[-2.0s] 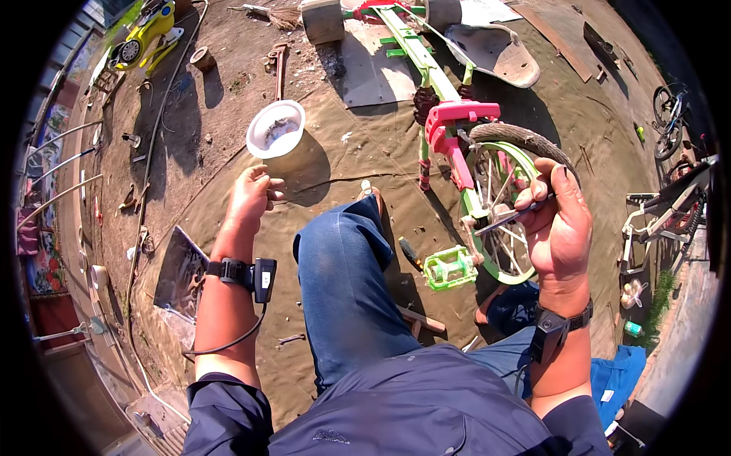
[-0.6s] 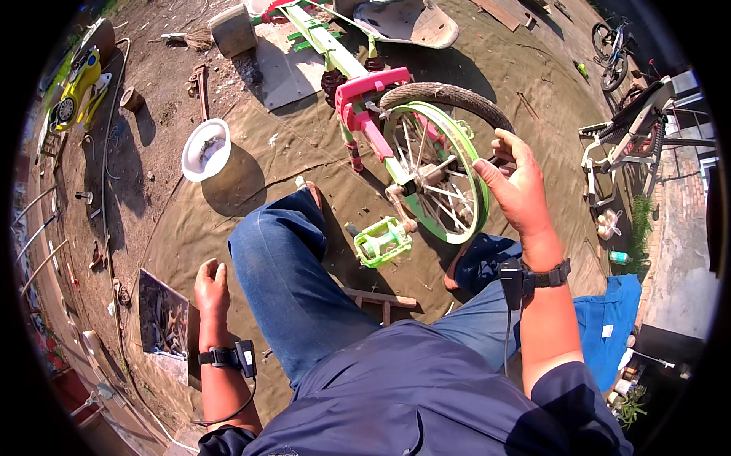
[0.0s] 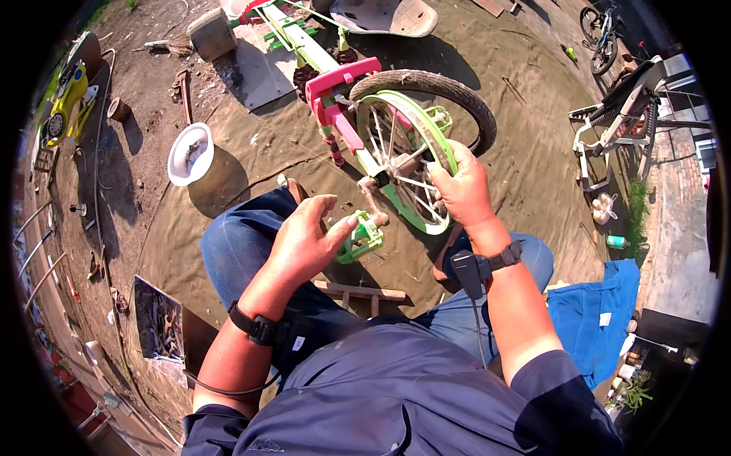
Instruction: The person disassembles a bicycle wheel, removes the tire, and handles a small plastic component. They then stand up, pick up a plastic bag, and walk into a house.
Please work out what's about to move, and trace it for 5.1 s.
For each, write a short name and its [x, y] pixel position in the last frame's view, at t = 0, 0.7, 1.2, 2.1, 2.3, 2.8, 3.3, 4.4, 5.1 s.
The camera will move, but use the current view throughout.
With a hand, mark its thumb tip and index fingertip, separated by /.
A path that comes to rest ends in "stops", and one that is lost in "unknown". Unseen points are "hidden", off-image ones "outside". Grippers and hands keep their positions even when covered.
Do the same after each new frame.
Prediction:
green spoked wheel with pedals: [407, 162] [405, 164] [403, 162] [394, 160] [393, 161] [392, 160] [396, 161] [391, 160] [389, 158]
left hand: [349, 223]/[331, 201] [359, 257]/[351, 230] [350, 237]/[343, 221] [307, 177]/[305, 154] [306, 175]/[304, 151] [349, 252]/[346, 226] [348, 249]/[345, 231] [298, 173]/[302, 151] [297, 175]/[300, 155]
right hand: [434, 168]/[433, 148] [439, 220]/[439, 216] [439, 179]/[447, 152] [436, 184]/[444, 162] [435, 181]/[439, 161] [439, 184]/[437, 168] [440, 183]/[445, 162] [435, 187]/[435, 170] [428, 196]/[438, 173]

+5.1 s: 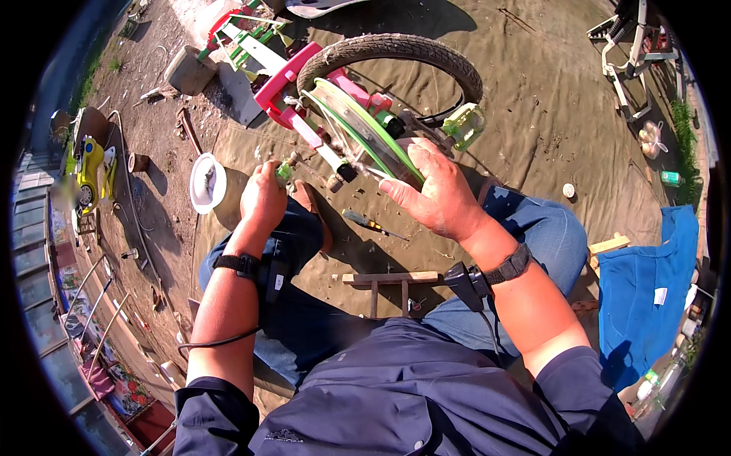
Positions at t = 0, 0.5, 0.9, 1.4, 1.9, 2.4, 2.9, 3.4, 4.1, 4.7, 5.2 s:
green spoked wheel with pedals: [365, 141] [340, 160] [339, 160] [341, 157] [343, 158] [352, 153] [349, 156] [335, 158] [342, 157] [365, 150] [366, 146]
left hand: [280, 186]/[278, 166] [322, 222]/[316, 212] [332, 240]/[328, 234] [334, 240]/[329, 231] [324, 226]/[313, 213] [307, 201]/[297, 190] [304, 200]/[292, 188] [300, 202]/[290, 192] [305, 207]/[294, 195] [293, 196]/[286, 183] [292, 180]/[272, 170]
right hand: [385, 186]/[401, 151] [371, 202]/[388, 144] [376, 200]/[388, 151] [376, 197]/[388, 157] [381, 198]/[391, 171] [384, 198]/[400, 182] [384, 202]/[397, 186] [373, 204]/[387, 189] [383, 207]/[399, 194] [399, 207]/[410, 196] [399, 202]/[407, 190]

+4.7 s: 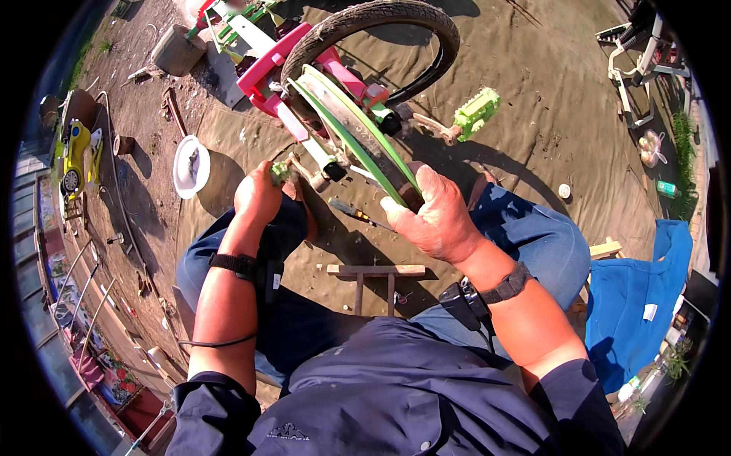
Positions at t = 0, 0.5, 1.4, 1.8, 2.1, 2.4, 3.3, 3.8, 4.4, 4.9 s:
green spoked wheel with pedals: [356, 139] [358, 136] [357, 134] [357, 135] [358, 134] [359, 134] [364, 130] [385, 171] [415, 206] [448, 185]
left hand: [278, 184]/[271, 169] [276, 169]/[256, 157] [358, 235]/[339, 230] [344, 208]/[324, 204] [365, 247]/[343, 235] [364, 245]/[343, 229] [367, 222]/[343, 228] [385, 264]/[371, 258] [382, 267]/[366, 247] [379, 241]/[361, 212]
right hand: [391, 206]/[403, 195] [392, 202]/[401, 188] [392, 198]/[402, 187] [391, 196]/[401, 182] [392, 195]/[403, 180] [390, 194]/[397, 177] [394, 187]/[400, 171] [396, 206]/[404, 190] [420, 201]/[427, 201] [445, 174]/[453, 173]

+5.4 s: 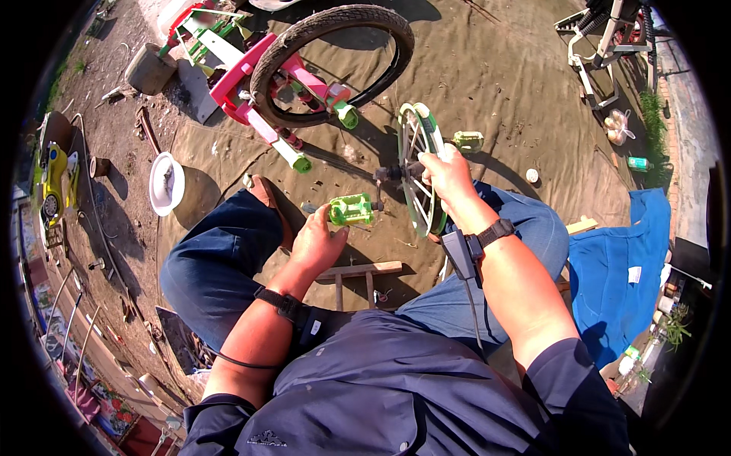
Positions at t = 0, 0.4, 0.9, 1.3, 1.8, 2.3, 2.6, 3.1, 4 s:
green spoked wheel with pedals: [420, 170] [421, 169] [419, 168] [420, 168] [446, 141] [494, 108] [530, 99] [456, 125] [408, 121]
left hand: [344, 230]/[326, 206] [341, 221]/[322, 205] [334, 212]/[330, 211] [334, 210]/[336, 210] [330, 203]/[333, 207] [347, 204]/[349, 206] [367, 184]/[374, 187] [386, 172]/[419, 188] [338, 159]/[360, 163]
right hand: [422, 155]/[426, 157] [423, 154]/[426, 154] [421, 153]/[427, 157] [426, 145]/[429, 154] [462, 105]/[459, 116] [522, 82]/[519, 92] [590, 101]/[575, 109] [592, 186]/[566, 156] [552, 186]/[528, 150]

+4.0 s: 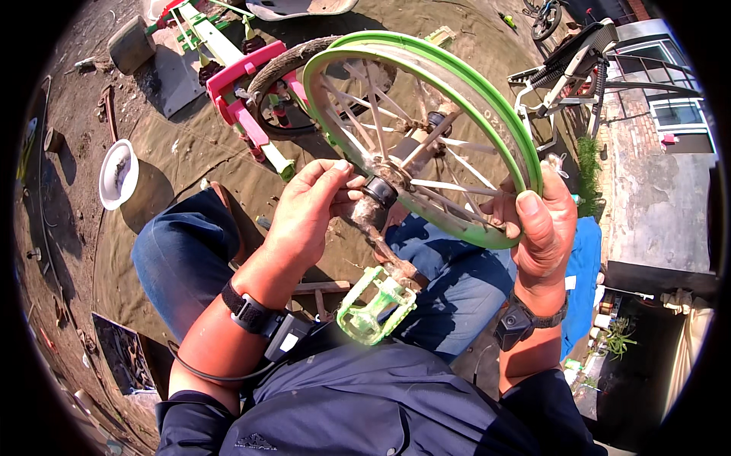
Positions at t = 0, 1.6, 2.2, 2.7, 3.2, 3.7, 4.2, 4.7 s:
left hand: [342, 167]/[357, 174] [359, 179]/[370, 180] [355, 180]/[368, 176] [358, 185]/[363, 167] [355, 182]/[357, 165] [357, 187]/[359, 164] [359, 192]/[361, 165] [363, 196]/[367, 166]

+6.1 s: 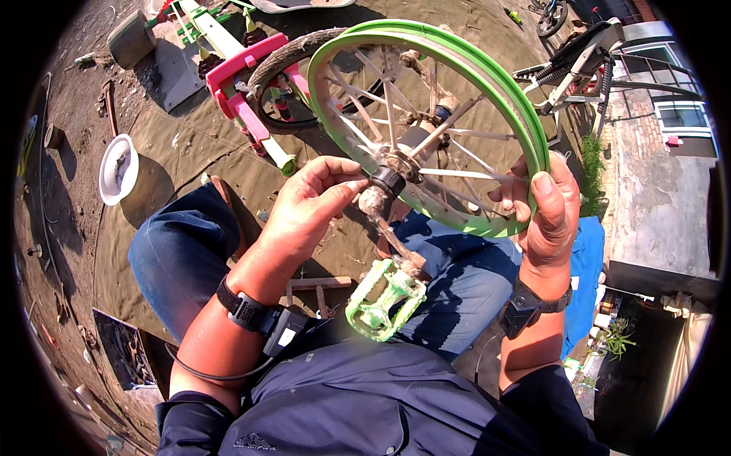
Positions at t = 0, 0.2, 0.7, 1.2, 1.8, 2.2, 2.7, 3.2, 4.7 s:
green spoked wheel with pedals: [426, 131] [434, 129] [454, 129] [471, 128] [462, 122] stops
left hand: [354, 184]/[360, 170] [358, 183]/[366, 187] [354, 189]/[364, 190] [343, 196]/[350, 195] [332, 211]/[336, 209] unknown
right hand: [541, 173]/[517, 162] [542, 165]/[518, 156] [541, 141]/[517, 146] [515, 118]/[505, 126] [482, 104]/[479, 110] [481, 121]/[486, 114] [510, 123]/[520, 127] [532, 124]/[533, 124] [338, 124]/[344, 120]

